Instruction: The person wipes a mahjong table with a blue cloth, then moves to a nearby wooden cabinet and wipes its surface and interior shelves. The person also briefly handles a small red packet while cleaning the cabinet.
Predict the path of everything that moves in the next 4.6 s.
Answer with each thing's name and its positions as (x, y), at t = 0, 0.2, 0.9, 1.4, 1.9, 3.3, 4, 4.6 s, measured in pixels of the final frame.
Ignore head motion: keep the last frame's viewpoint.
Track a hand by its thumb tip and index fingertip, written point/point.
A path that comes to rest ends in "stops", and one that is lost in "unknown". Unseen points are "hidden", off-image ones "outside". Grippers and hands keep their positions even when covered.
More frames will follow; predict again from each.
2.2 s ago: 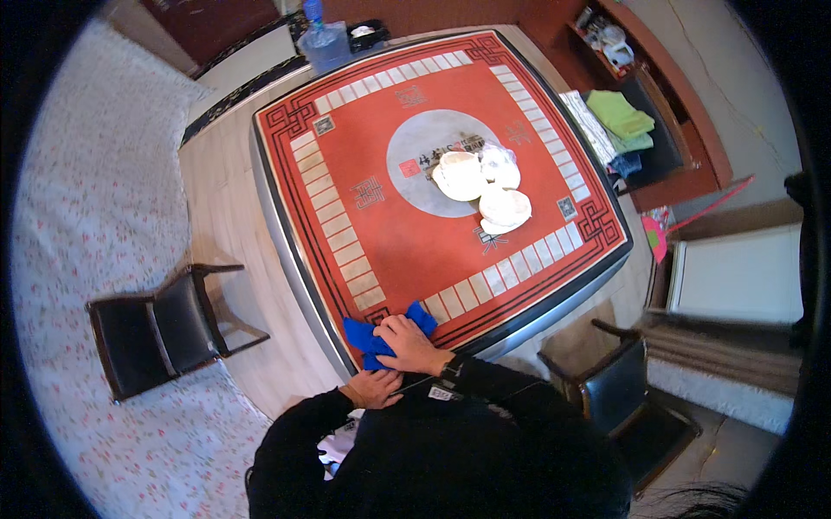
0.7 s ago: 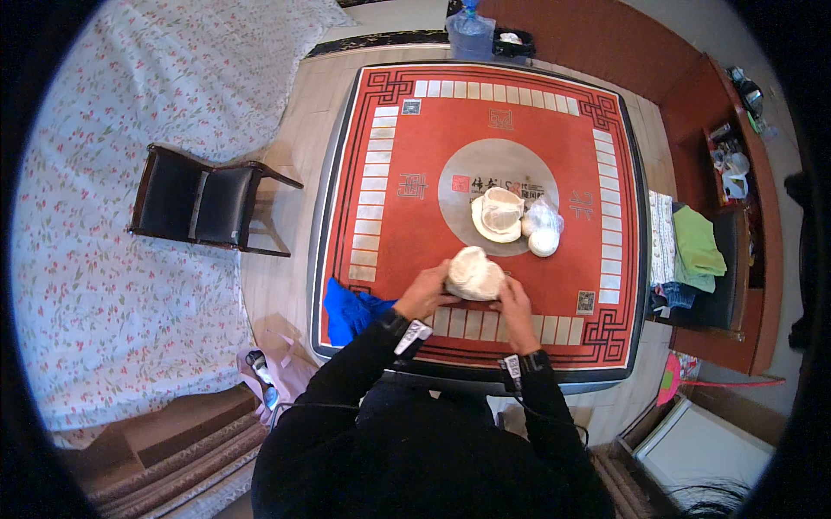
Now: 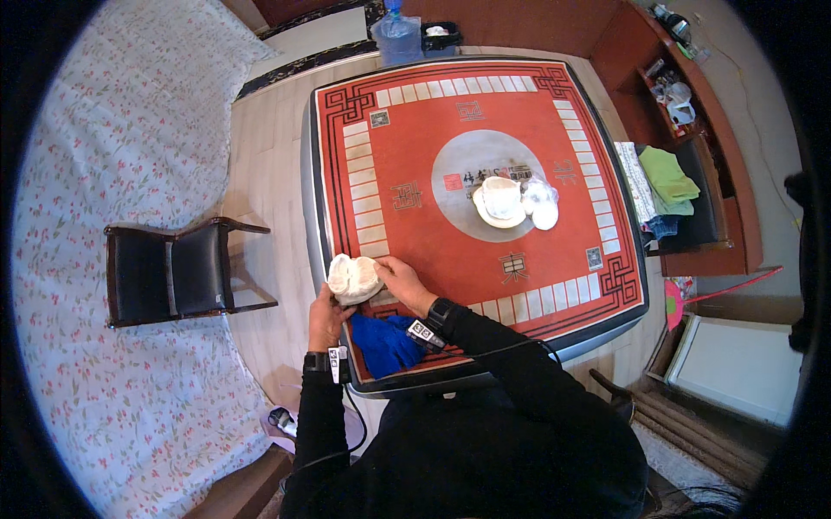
peeled pomelo half: (353, 279) (355, 279) (352, 275) (352, 275) (352, 275) (352, 275) (352, 275) (368, 289)
pomelo half in its rind: (500, 201) (500, 201) (500, 201) (492, 208) (415, 239) (425, 242) stops
left hand: (323, 281)/(341, 280) (326, 281)/(342, 285) (443, 204)/(441, 207) (467, 197)/(471, 199) (392, 256)/(397, 247) (324, 277)/(329, 281) (337, 280)/(341, 281) (348, 290)/(349, 283)
right hand: (373, 266)/(373, 265) (379, 268)/(379, 267) (509, 228)/(501, 227) (511, 220)/(501, 215) (434, 235)/(425, 224) (455, 245)/(455, 240) (379, 276)/(382, 259) (389, 301)/(395, 283)

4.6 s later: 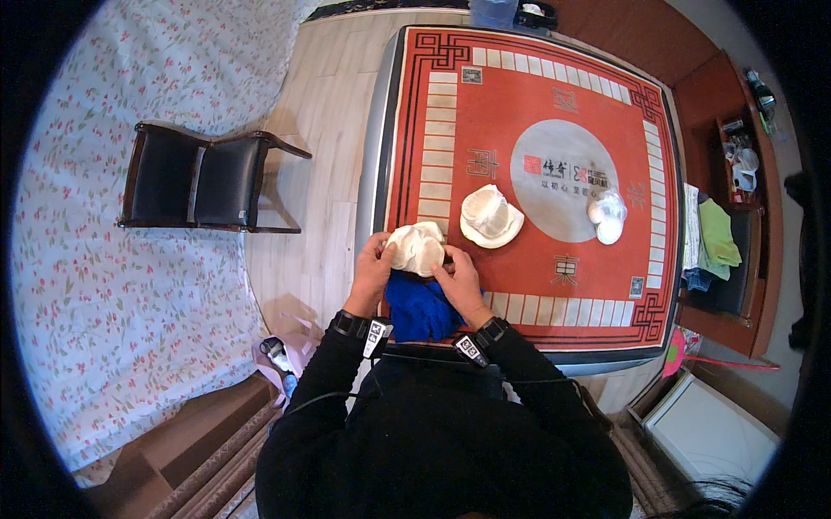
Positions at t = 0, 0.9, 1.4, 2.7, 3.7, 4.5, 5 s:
peeled pomelo half: (417, 248) (437, 220) (441, 218) (454, 224) (395, 218) (395, 219) (397, 228)
pomelo half in its rind: (490, 217) (490, 217) (490, 213) (499, 242) (447, 231) stops
clear plastic bag of round food: (606, 215) (606, 215) (606, 215) (606, 215) (606, 215) (560, 183) (424, 163)
left hand: (393, 242)/(394, 234) (435, 196)/(431, 194) (415, 196)/(434, 201) (429, 205)/(440, 208) (368, 200)/(383, 203) (384, 219)/(376, 209) (394, 221)/(397, 200)
right hand: (432, 265)/(442, 247) (471, 273)/(466, 267) (497, 232)/(497, 226) (506, 246)/(511, 237) (482, 232)/(487, 225) (552, 196)/(569, 171) (450, 189)/(434, 161)

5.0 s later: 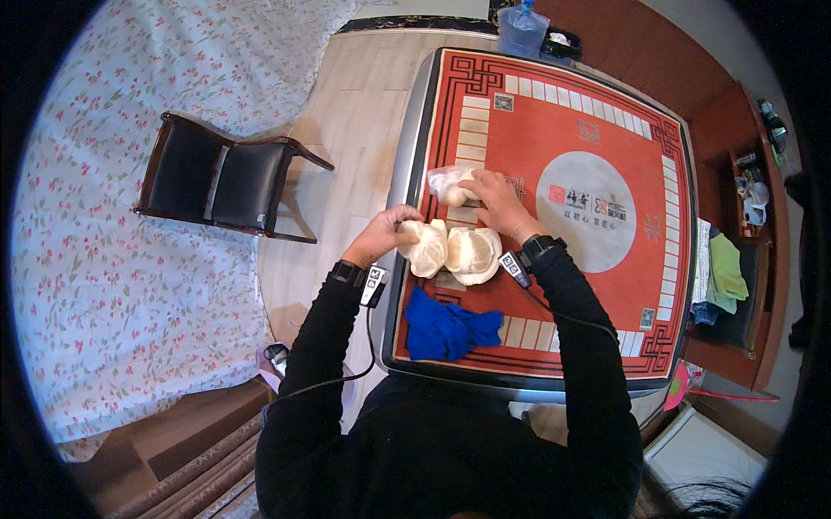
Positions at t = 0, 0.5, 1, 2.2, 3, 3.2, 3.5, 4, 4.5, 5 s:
blue cloth: (447, 327) (447, 327) (447, 327) (447, 327) (447, 327) (447, 327) (455, 323) (574, 296) (619, 262) (623, 215)
peeled pomelo half: (423, 247) (425, 244) (430, 245) (442, 221) stops
pomelo half in its rind: (473, 254) (461, 250) (463, 255) (477, 223) (486, 227) stops
left hand: (419, 240)/(423, 219) (420, 235)/(419, 217) (429, 231)/(435, 214) (424, 220)/(418, 213) (416, 222)/(402, 208) (410, 227)/(390, 213) (464, 286)/(455, 262) (557, 306)/(564, 282) (559, 310)/(561, 287) (560, 312)/(561, 291)
right hand: (476, 213)/(463, 185) (464, 275)/(462, 229) (466, 281)/(462, 239) (471, 245)/(487, 204) (479, 258)/(508, 220) (454, 306)/(478, 265) (412, 330)/(409, 310) (561, 317)/(573, 299) (616, 272)/(628, 261) (624, 223)/(631, 208)

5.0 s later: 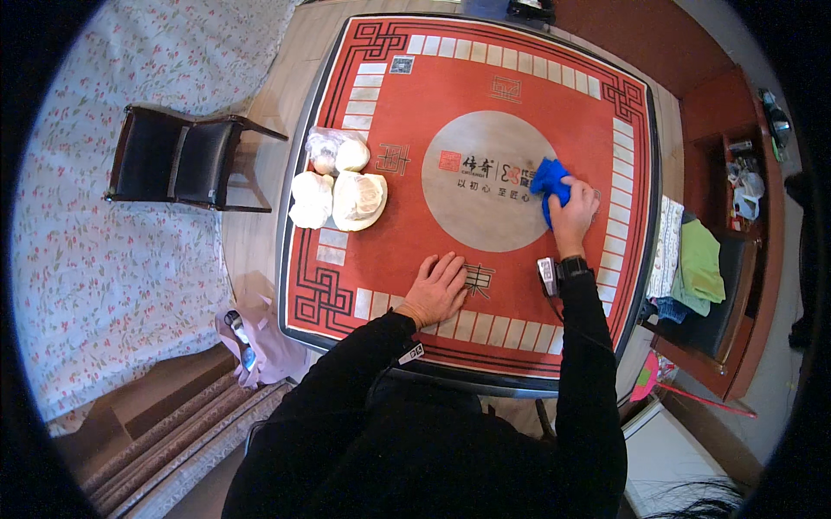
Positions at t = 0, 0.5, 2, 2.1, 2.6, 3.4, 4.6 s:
blue cloth: (551, 186) (532, 134) (580, 234) (591, 237) (466, 326) (560, 333) (572, 333)
left hand: (463, 292)/(464, 270) (465, 296)/(466, 274) (463, 292)/(464, 268) (463, 292)/(464, 268) (459, 283)/(463, 265) (441, 279)/(442, 260) (550, 341)/(562, 327)
right hand: (553, 195)/(561, 177) (544, 154)/(540, 140) (564, 264)/(571, 252) (578, 257)/(588, 248) (468, 345)/(477, 331) (552, 351)/(564, 336) (564, 353)/(570, 335)

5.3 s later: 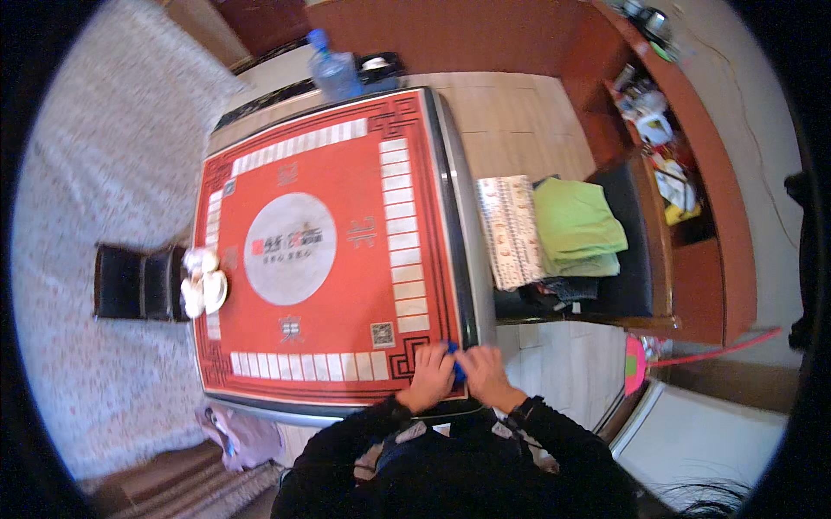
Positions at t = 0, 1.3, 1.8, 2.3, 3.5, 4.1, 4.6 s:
blue cloth: (456, 366) (438, 242) (443, 339) (304, 402) (464, 379) (462, 294) (449, 207)
left hand: (451, 366)/(451, 352) (445, 261)/(432, 244) (450, 360)/(444, 349) (318, 418)/(302, 410) (486, 399)/(467, 387) (471, 310)/(459, 295) (464, 225)/(450, 206)
right hand: (466, 368)/(458, 351) (448, 257)/(445, 241) (452, 357)/(453, 338) (324, 410)/(306, 408) (483, 394)/(471, 396) (475, 308)/(469, 301) (460, 227)/(457, 214)

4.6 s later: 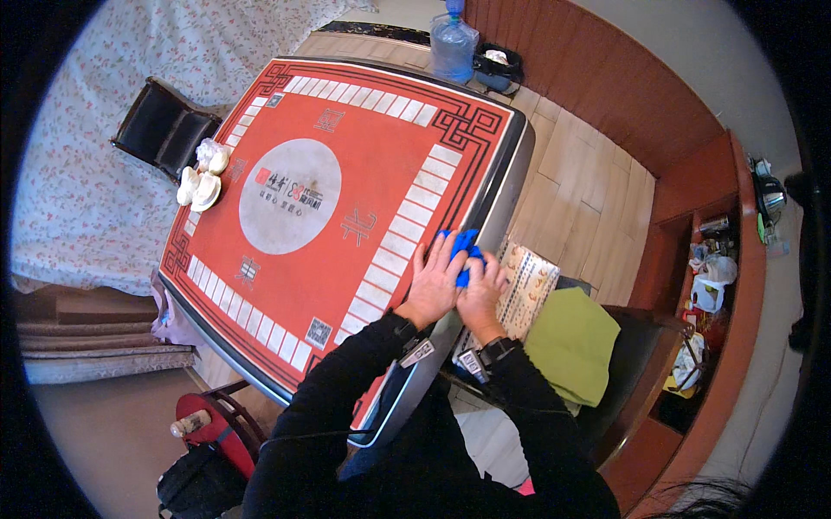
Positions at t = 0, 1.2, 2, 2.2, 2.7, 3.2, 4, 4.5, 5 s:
blue cloth: (462, 252) (449, 154) (374, 201) (365, 246) (375, 346) (456, 213) (506, 116) (422, 79) (365, 134)
left hand: (464, 279)/(463, 253) (429, 167)/(431, 152) (366, 233)/(359, 221) (361, 278)/(353, 261) (375, 375)/(366, 351) (402, 297)/(382, 270) (407, 302)/(388, 281) (408, 296)/(392, 275) (409, 291)/(392, 268)
right hand: (460, 278)/(466, 264) (448, 171)/(438, 148) (374, 227)/(368, 218) (364, 270)/(362, 264) (379, 373)/(375, 367) (467, 233)/(468, 218) (506, 129)/(517, 116) (426, 93)/(429, 78) (378, 145)/(370, 137)

